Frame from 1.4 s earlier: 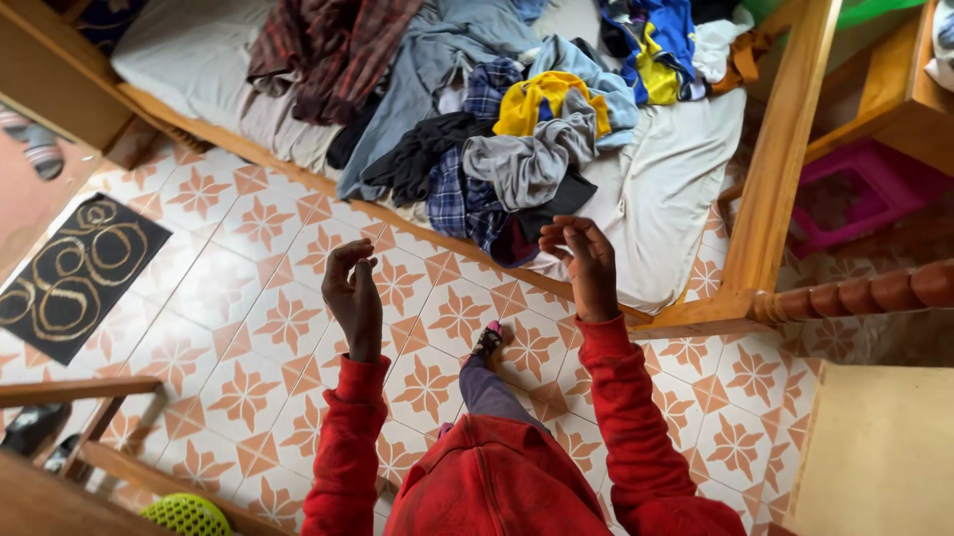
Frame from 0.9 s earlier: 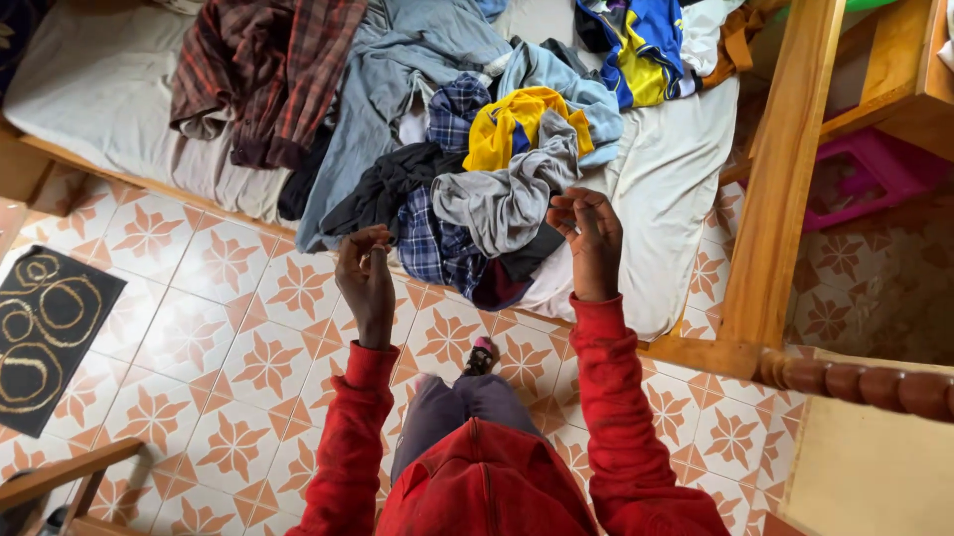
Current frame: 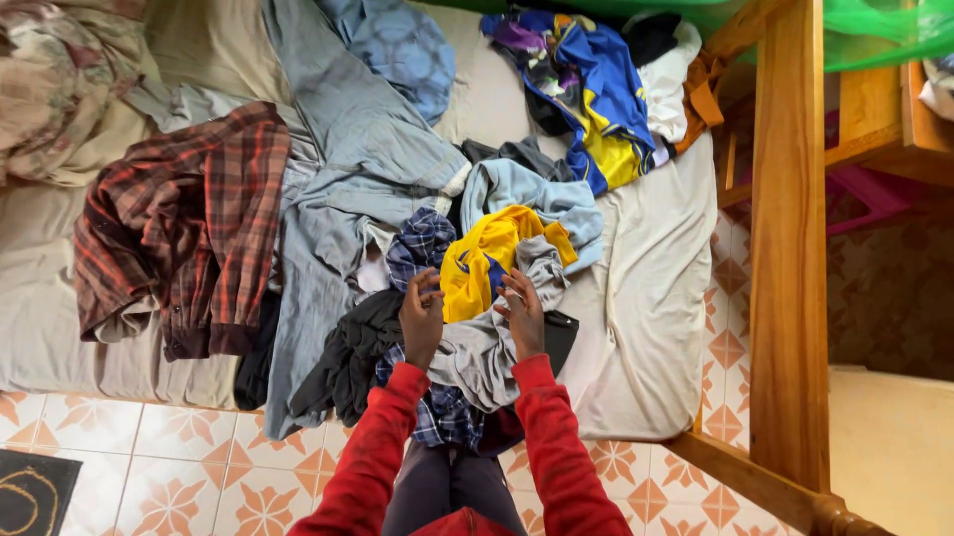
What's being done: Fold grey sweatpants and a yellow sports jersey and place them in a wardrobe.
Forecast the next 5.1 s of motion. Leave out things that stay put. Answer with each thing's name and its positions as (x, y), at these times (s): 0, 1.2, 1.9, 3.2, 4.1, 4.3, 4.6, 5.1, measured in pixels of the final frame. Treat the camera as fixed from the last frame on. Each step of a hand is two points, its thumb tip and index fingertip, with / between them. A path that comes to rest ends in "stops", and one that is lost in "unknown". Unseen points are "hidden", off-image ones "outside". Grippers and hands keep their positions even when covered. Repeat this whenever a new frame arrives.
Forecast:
yellow sports jersey: (489, 256) (474, 283) (358, 343) outside outside outside outside outside
left hand: (436, 294)/(432, 272) (435, 273)/(443, 274) (207, 433)/(253, 390) outside outside outside outside outside
right hand: (511, 291)/(514, 270) (487, 272)/(472, 277) (374, 330)/(365, 320) outside outside outside outside outside

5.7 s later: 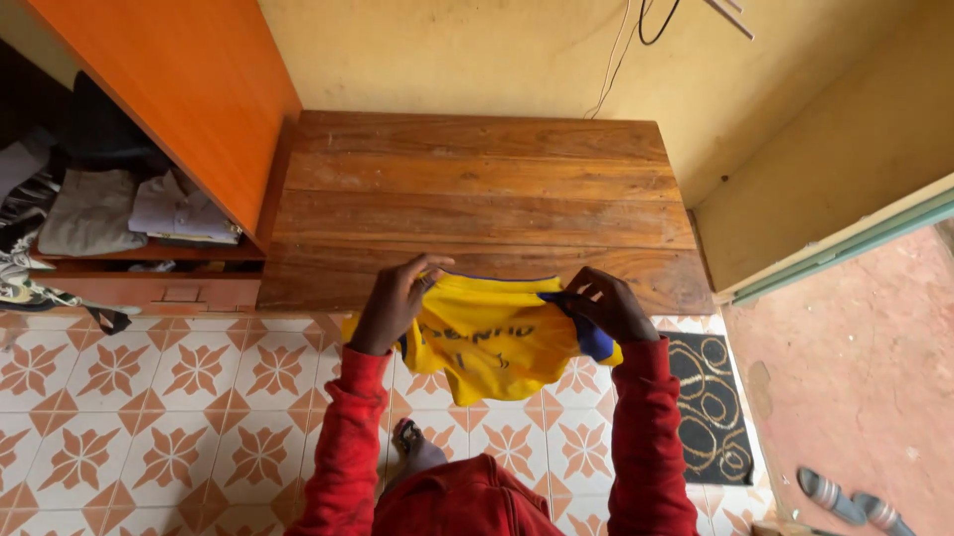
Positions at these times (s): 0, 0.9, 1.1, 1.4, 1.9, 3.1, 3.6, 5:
yellow sports jersey: (489, 335) (479, 293) (467, 283) (459, 278) (465, 270) (475, 194) (484, 190) (479, 178)
left hand: (438, 274)/(443, 260) (399, 279)/(399, 253) (381, 258)/(380, 237) (368, 237)/(366, 227) (349, 243)/(342, 232) (357, 123)/(349, 125) (388, 118)/(377, 123) (378, 165)/(375, 161)
right hand: (568, 307)/(572, 297) (582, 245)/(581, 233) (581, 245)/(577, 236) (589, 242)/(585, 235) (612, 227)/(607, 223) (608, 139)/(610, 130) (571, 111)/(572, 106) (411, 176)/(400, 168)

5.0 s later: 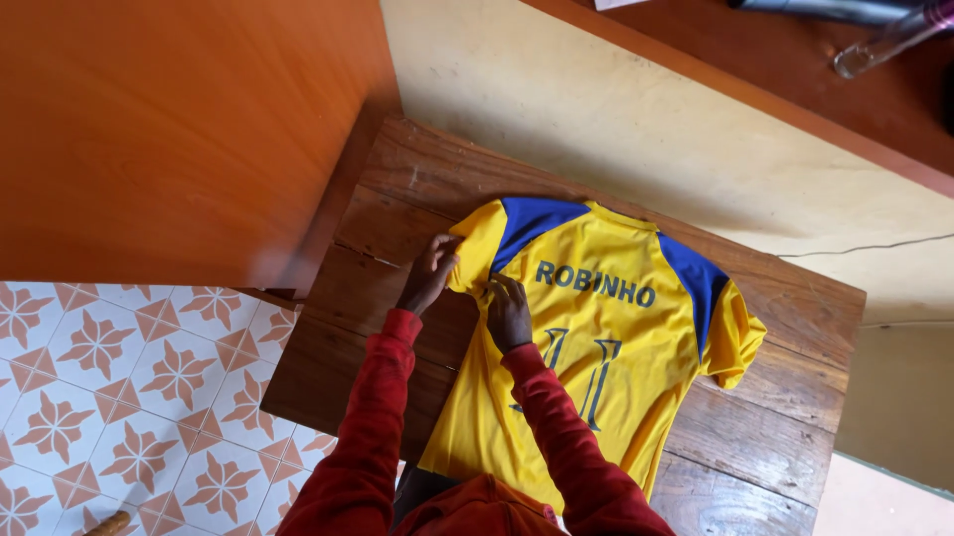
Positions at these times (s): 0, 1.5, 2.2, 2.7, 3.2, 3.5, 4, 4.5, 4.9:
left hand: (458, 258)/(457, 243) (414, 206)/(406, 217) (410, 228)/(415, 203) (436, 193)/(442, 186) (554, 226)/(561, 212) (528, 234)/(533, 221) (478, 290)/(468, 275) (468, 287)/(468, 267) (499, 298)/(504, 266)
right hand: (495, 297)/(485, 280) (433, 275)/(448, 280) (422, 285)/(438, 272) (425, 277)/(439, 264) (510, 293)/(512, 283) (540, 322)/(542, 314) (553, 243)/(572, 236) (571, 244)/(581, 245) (610, 287)/(617, 281)

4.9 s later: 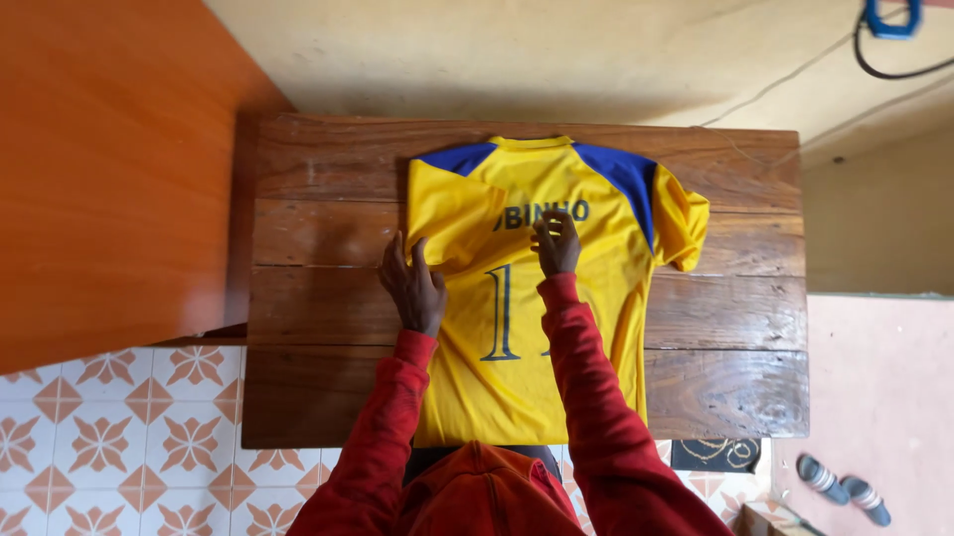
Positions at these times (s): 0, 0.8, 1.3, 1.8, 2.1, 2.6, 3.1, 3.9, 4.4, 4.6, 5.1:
left hand: (433, 273)/(425, 240) (703, 289)/(695, 274) (708, 273)/(699, 260) (705, 271)/(687, 257) (706, 275)/(696, 265) (718, 272)/(700, 260) (640, 264)/(645, 256) (606, 255)/(591, 245) (637, 227)/(634, 197) (637, 229)/(629, 198) (459, 284)/(447, 266)
right hand: (541, 224)/(548, 215) (708, 222)/(712, 223) (699, 216)/(710, 214) (738, 201)/(737, 203) (732, 196)/(735, 197) (728, 193)/(733, 173) (641, 190)/(649, 168) (660, 197)/(659, 181) (650, 257)/(653, 237) (643, 265)/(643, 246) (569, 228)/(571, 213)

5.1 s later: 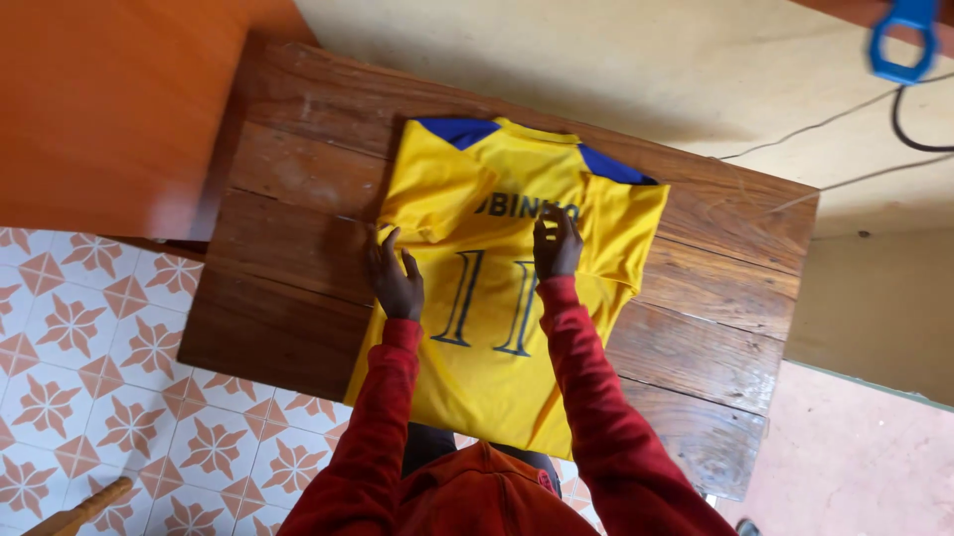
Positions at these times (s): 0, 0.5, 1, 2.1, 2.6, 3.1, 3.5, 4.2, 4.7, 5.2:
yellow sports jersey: (499, 283) (486, 276) (489, 285) (493, 308) (489, 350) (485, 378) (494, 366) (501, 256) (506, 228) (509, 229)
left hand: (408, 248)/(399, 225) (378, 248)/(370, 220) (376, 350)/(353, 332) (370, 439)/(365, 433) (339, 478)/(331, 445) (325, 487)/(309, 435) (336, 415)/(315, 378) (367, 198)/(367, 189) (395, 135)/(395, 129) (408, 123)/(405, 121)
right hand: (538, 218)/(545, 204) (495, 175)/(502, 166) (543, 365)/(556, 352) (548, 462)/(550, 453) (583, 497)/(586, 484) (627, 496)/(635, 479) (636, 447)/(664, 423) (663, 266)/(664, 256) (654, 201)/(658, 192) (647, 189)/(645, 189)

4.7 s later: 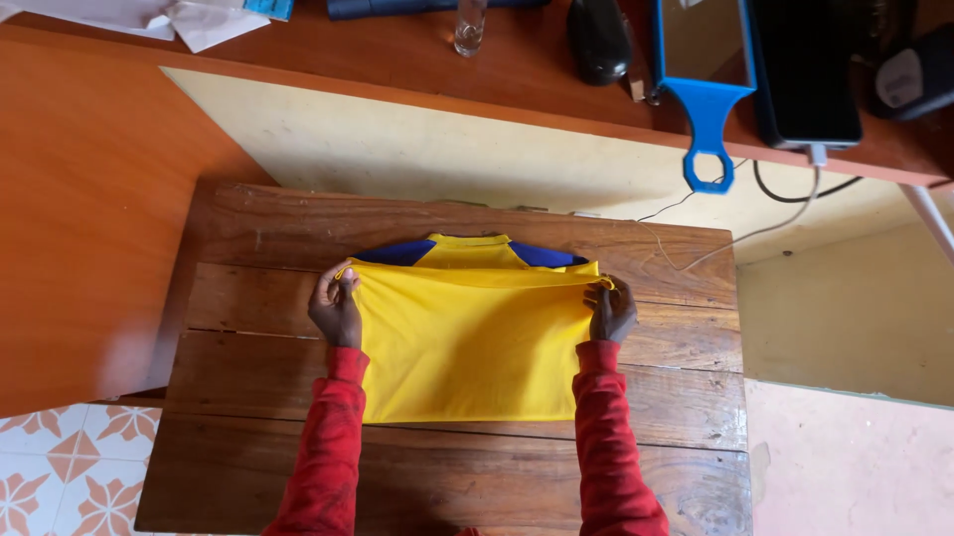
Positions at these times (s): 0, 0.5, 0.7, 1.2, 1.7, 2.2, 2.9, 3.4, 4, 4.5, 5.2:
yellow sports jersey: (470, 335) (474, 331) (475, 331) (477, 323) (472, 328) (472, 328) (464, 336) (465, 331) (445, 330) stops
left hand: (347, 269)/(346, 262) (358, 250)/(355, 248) (360, 248)/(355, 247) (373, 272)/(360, 254) (424, 326)/(400, 298) (418, 334)/(403, 305) (584, 302)/(567, 271) (588, 297)/(580, 271) (501, 274)/(503, 270) (496, 279)/(476, 252) (494, 276)/(482, 247)
right hand: (604, 284)/(605, 274) (595, 270)/(594, 269) (589, 265)/(596, 268) (593, 272)/(605, 263) (536, 312)/(551, 289) (562, 324)/(578, 305) (572, 393)/(599, 379) (573, 399)/(583, 390) (512, 402)/(520, 359) (489, 411)/(496, 360) (494, 411)/(500, 360)

